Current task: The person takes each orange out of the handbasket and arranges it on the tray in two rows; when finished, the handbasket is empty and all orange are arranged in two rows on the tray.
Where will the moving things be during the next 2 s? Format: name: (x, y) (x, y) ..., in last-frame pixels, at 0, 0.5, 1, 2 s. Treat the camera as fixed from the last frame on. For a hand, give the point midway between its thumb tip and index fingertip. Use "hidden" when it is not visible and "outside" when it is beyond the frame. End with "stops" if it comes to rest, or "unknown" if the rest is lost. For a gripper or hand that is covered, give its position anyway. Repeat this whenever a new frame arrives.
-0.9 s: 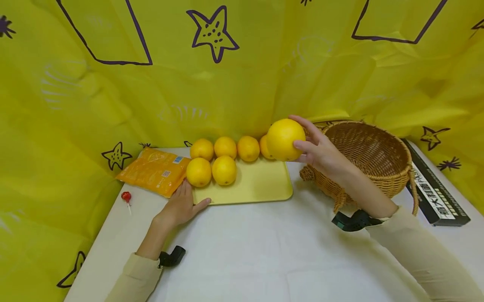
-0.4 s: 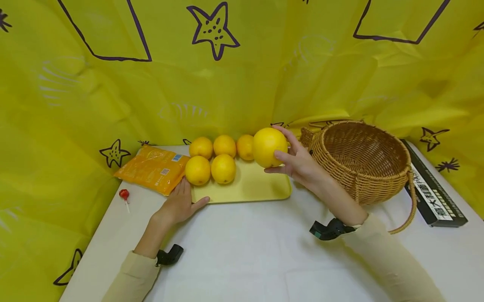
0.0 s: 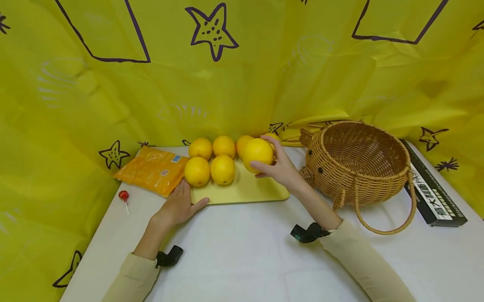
orange: (258, 155) (251, 162) (249, 166) (248, 169)
right hand: (260, 149) (253, 156) (252, 161) (251, 163)

